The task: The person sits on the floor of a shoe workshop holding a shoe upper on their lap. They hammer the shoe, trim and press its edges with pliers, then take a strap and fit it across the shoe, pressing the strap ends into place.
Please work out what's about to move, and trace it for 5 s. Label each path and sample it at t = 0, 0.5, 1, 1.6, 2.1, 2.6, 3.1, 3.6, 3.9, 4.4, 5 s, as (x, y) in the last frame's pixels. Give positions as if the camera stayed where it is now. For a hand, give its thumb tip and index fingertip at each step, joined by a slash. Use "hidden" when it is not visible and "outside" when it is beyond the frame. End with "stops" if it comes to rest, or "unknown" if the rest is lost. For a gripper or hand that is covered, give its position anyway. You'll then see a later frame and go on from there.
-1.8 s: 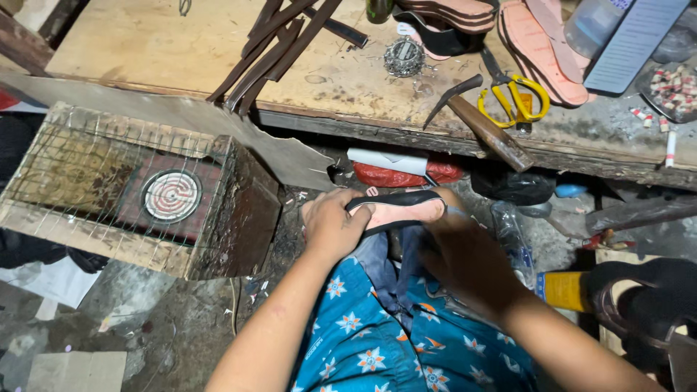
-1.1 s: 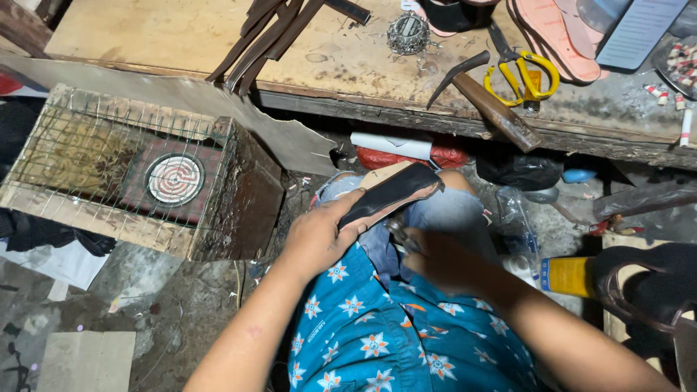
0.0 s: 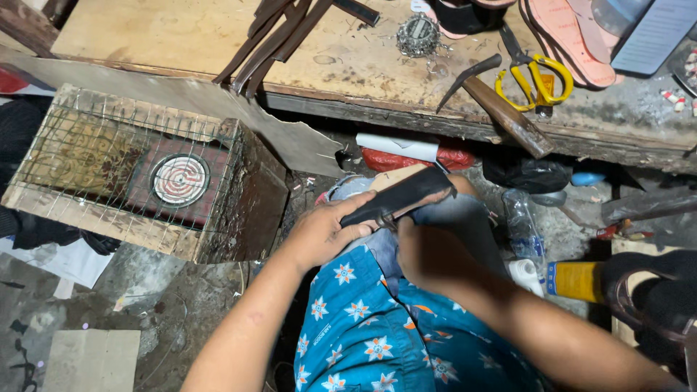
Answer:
black shoe on a wooden last: (396, 196) (403, 193) (406, 190) (409, 198) (408, 198) (403, 200) (410, 198) (397, 201) (389, 214) (384, 214) (389, 210)
wooden-handled cobbler's hammer: (499, 108) (499, 108) (499, 108) (499, 108) (499, 108) (499, 108) (499, 108) (491, 109) (488, 134) (457, 215) (421, 206)
metal pincer pliers: (391, 224) (399, 221) (402, 220) (402, 222) (405, 221) (461, 301) (448, 298) (466, 302) stops
left hand: (366, 229)/(369, 197) (375, 217)/(379, 190) (381, 213)/(379, 188) (387, 210)/(389, 188) (389, 209)/(387, 187) (388, 206)/(377, 183) (409, 191)/(374, 199) (373, 230)/(367, 182) (364, 232)/(370, 210) (369, 227)/(372, 212) (370, 228)/(372, 213)
right hand: (397, 246)/(403, 236) (407, 242)/(404, 224) (406, 245)/(401, 221) (412, 242)/(409, 229) (416, 241)/(416, 232) (455, 327)/(445, 278) (454, 323)/(447, 283) (487, 165)/(506, 119) (488, 171)/(500, 150) (451, 243)/(464, 228) (424, 240)/(427, 224)

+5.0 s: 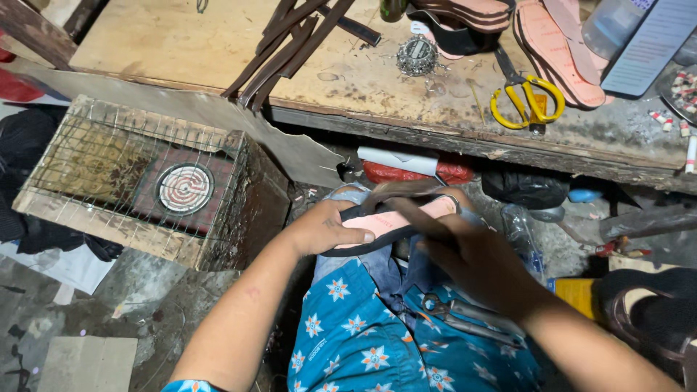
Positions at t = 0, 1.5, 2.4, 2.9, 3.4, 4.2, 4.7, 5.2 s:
black shoe on a wooden last: (388, 222) (383, 213) (394, 187) (383, 250) (381, 255) (381, 264) (347, 240) (359, 205)
wooden-handled cobbler's hammer: (418, 218) (398, 206) (485, 117) (491, 125) stops
left hand: (369, 239)/(372, 225) (367, 238)/(366, 201) (383, 222)/(374, 170) (362, 214)/(404, 230) (360, 219)/(401, 234) (380, 262)/(386, 226) (305, 191)/(362, 197) (344, 200)/(326, 175)
right hand: (422, 252)/(425, 237) (423, 243)/(406, 207) (497, 148)/(496, 115) (442, 176)/(433, 166) (410, 206)/(398, 189) (405, 223)/(389, 213) (371, 285)/(364, 248) (388, 269)/(384, 259)

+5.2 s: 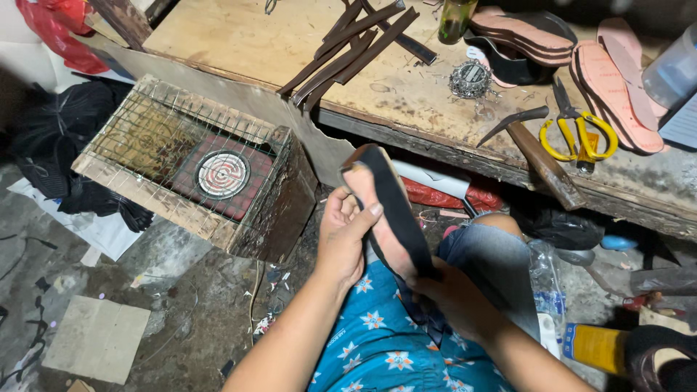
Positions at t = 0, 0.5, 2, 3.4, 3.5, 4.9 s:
black shoe on a wooden last: (389, 216) (406, 217) (402, 236) (375, 271) (377, 271) (377, 281)
wooden-handled cobbler's hammer: (537, 156) (537, 156) (434, 227) (530, 153) stops
metal pincer pliers: (480, 337) (480, 337) (480, 337) (478, 335) (484, 336) (428, 301)
left hand: (377, 208)/(362, 181) (348, 206)/(367, 185) (356, 201)/(370, 209) (362, 194)/(379, 198) (370, 200)/(383, 201) (400, 251)/(415, 231)
right hand: (408, 283)/(404, 273) (457, 263)/(462, 229) (455, 266)/(451, 229) (475, 362)/(488, 317) (482, 362)/(494, 324) (446, 290)/(389, 290)

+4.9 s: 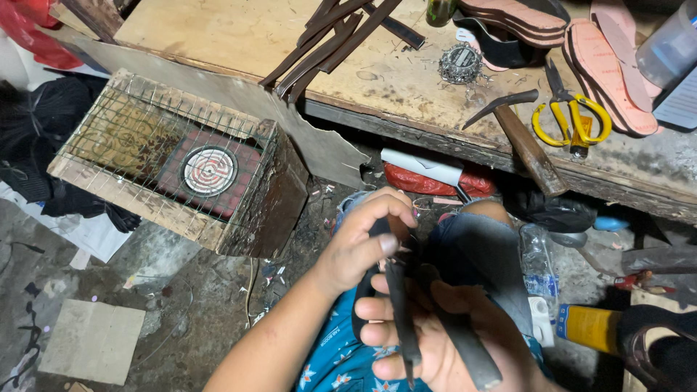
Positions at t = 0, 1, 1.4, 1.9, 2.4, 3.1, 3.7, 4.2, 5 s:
black shoe on a wooden last: (370, 278) (362, 279) (365, 282) (366, 276) (371, 278) (378, 265) (216, 193) (170, 266) (199, 188)
metal pincer pliers: (423, 299) (396, 282) (395, 279) (426, 300) (445, 116) (418, 188) (495, 223) (534, 226) (578, 248)
left hand: (392, 247)/(408, 225) (375, 233)/(380, 207) (382, 248)/(388, 220) (359, 229)/(366, 211) (365, 236)/(374, 219) (363, 240)/(363, 210) (272, 227)/(202, 217) (212, 274)/(152, 282) (202, 209)/(176, 204)
right hand: (441, 284)/(383, 286) (389, 261)/(365, 256) (388, 289)/(379, 269) (402, 279)/(407, 291) (446, 117)/(431, 122) (405, 206)/(407, 189) (487, 228)/(494, 202) (521, 236)/(533, 222) (547, 249)/(561, 232)

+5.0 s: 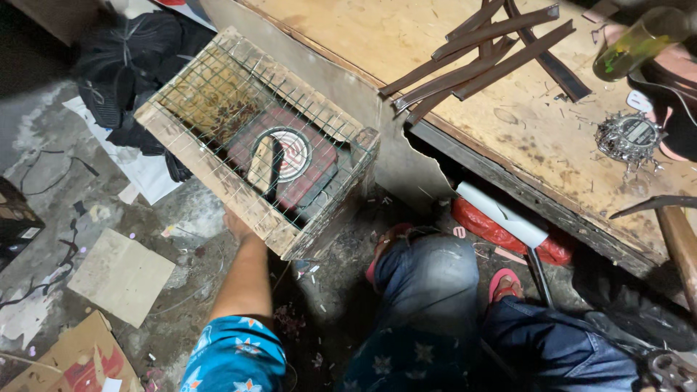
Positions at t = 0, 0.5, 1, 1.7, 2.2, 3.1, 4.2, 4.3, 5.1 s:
black shoe on a wooden last: (265, 167) (265, 167) (255, 169) (362, 245) (449, 278) (465, 287) (460, 281) (460, 282) (441, 272)
metal pincer pliers: (667, 370) (666, 368) (660, 373) (465, 271) (475, 289) (491, 345) (460, 307) (456, 307) (428, 299)
left hand: (262, 188)/(238, 175) (259, 187)/(242, 179) (255, 192)/(230, 185) (358, 304)/(362, 248) (452, 295)/(464, 199) (462, 306)/(486, 251) (460, 298)/(475, 243) (450, 309)/(469, 245) (425, 267)/(439, 235)
right hand: (620, 353)/(643, 340) (624, 365)/(651, 351) (623, 370)/(656, 356) (459, 298)/(465, 267) (453, 313)/(460, 273) (488, 368)/(497, 311) (466, 333)/(474, 323) (460, 333)/(470, 325) (425, 320)/(425, 290)

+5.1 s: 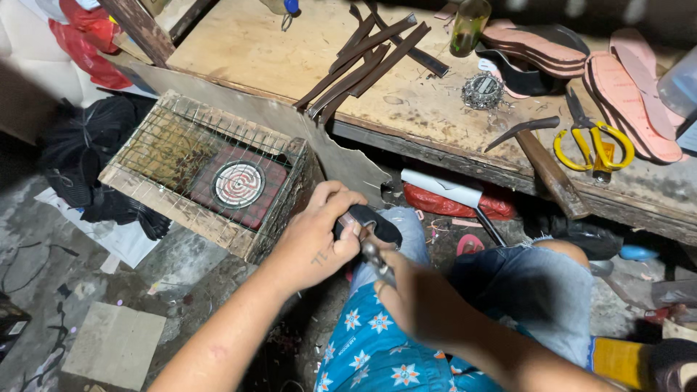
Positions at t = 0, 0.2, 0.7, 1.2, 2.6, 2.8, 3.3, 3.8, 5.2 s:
black shoe on a wooden last: (370, 229) (373, 230) (384, 236) (373, 234) (379, 231) (378, 229) (371, 233) (369, 233) (366, 236)
metal pincer pliers: (377, 261) (381, 269) (402, 259) (396, 257) (398, 262) (389, 247) (384, 243) (387, 245) (363, 254)
left hand: (355, 228)/(362, 200) (359, 228)/(373, 206) (380, 234)/(393, 222) (362, 236)/(374, 218) (368, 235)/(378, 208) (369, 232)/(380, 207) (364, 230)/(372, 212) (364, 234)/(372, 219) (350, 241)/(353, 224)
right hand: (376, 278)/(374, 256) (383, 288)/(378, 278) (407, 283)/(403, 254) (398, 282)/(396, 240) (395, 282)/(387, 270) (407, 266)/(397, 229) (392, 260)/(389, 244) (389, 267)/(389, 250) (371, 262)/(385, 257)

